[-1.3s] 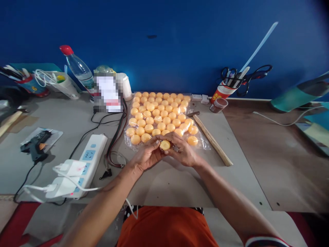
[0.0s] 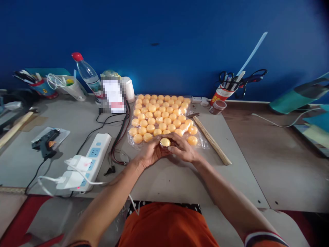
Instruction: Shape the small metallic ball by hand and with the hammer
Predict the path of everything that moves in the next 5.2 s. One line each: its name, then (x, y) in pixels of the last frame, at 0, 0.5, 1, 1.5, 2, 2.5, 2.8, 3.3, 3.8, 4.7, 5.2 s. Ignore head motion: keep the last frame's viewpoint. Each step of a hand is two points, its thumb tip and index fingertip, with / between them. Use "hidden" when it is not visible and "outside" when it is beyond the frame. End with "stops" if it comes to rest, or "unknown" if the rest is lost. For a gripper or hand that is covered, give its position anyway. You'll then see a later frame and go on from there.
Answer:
small golden metallic ball: (165, 143) (165, 143) (166, 141) (166, 141) (157, 137) (158, 137) (159, 137) (159, 136) (160, 136) (163, 137) (164, 138)
left hand: (162, 135)/(168, 137) (162, 135)/(166, 137) (163, 135)/(165, 136) (164, 137)/(164, 137) (154, 130)/(158, 130) (156, 132)/(159, 131) (156, 132)/(159, 131) (157, 133)/(160, 132) (158, 134)/(161, 130) (163, 139)/(165, 130) (167, 142)/(167, 131)
right hand: (168, 148)/(161, 137) (166, 147)/(164, 138) (163, 149)/(159, 134) (162, 145)/(157, 135) (179, 137)/(175, 139) (174, 143)/(169, 145) (173, 144)/(170, 146) (171, 144)/(171, 148) (175, 138)/(175, 139) (172, 138)/(171, 138) (172, 140)/(172, 140)

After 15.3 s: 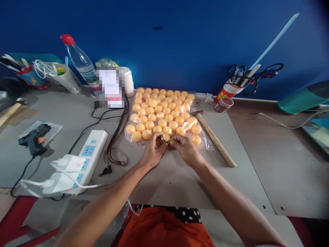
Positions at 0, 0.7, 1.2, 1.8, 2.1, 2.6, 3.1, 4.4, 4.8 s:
small golden metallic ball: (166, 138) (165, 138) (167, 138) (166, 138) (166, 138) (166, 137) (168, 138) (160, 133) (163, 134)
left hand: (170, 144)/(164, 136) (171, 142)/(165, 136) (172, 142)/(167, 135) (171, 142)/(170, 134) (170, 142)/(170, 135) (170, 143)/(167, 132) (172, 144)/(168, 132) (163, 135)/(161, 128) (167, 138)/(162, 129)
right hand: (169, 142)/(170, 145) (168, 140)/(173, 143) (169, 138)/(174, 140) (168, 143)/(166, 135) (168, 143)/(166, 136) (168, 144)/(167, 131) (171, 145)/(169, 134) (169, 147)/(168, 148) (175, 141)/(172, 144)

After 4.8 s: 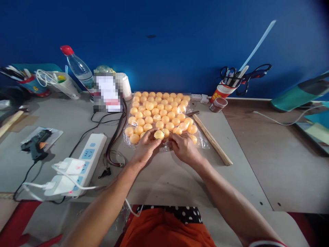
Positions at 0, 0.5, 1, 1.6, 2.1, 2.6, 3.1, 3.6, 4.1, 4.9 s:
left hand: (163, 139)/(159, 130) (165, 141)/(163, 129) (164, 140)/(162, 134) (166, 140)/(162, 134) (166, 141)/(164, 134) stops
right hand: (172, 141)/(168, 144) (175, 134)/(173, 133) (173, 136)/(173, 134) (170, 139)/(172, 140) (169, 142)/(170, 141) (166, 143)/(166, 144) stops

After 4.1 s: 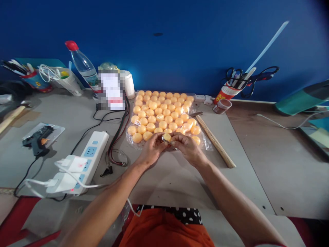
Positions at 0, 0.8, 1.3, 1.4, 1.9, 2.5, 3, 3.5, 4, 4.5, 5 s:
small golden metallic ball: (167, 138) (166, 138) (166, 138) (165, 138) (166, 138) (165, 136) (159, 133) (163, 135) stops
left hand: (171, 141)/(167, 135) (170, 142)/(167, 136) (170, 142)/(166, 136) (170, 142)/(166, 136) (170, 143)/(167, 137) (167, 139)/(168, 134) (163, 135)/(163, 132) (167, 139)/(163, 131) stops
right hand: (169, 142)/(172, 145) (169, 143)/(172, 145) (169, 143)/(171, 145) (169, 143)/(171, 145) (169, 143)/(171, 144) (178, 136)/(179, 134) (176, 140)/(172, 141) (167, 145)/(167, 148) (178, 135)/(178, 135) stops

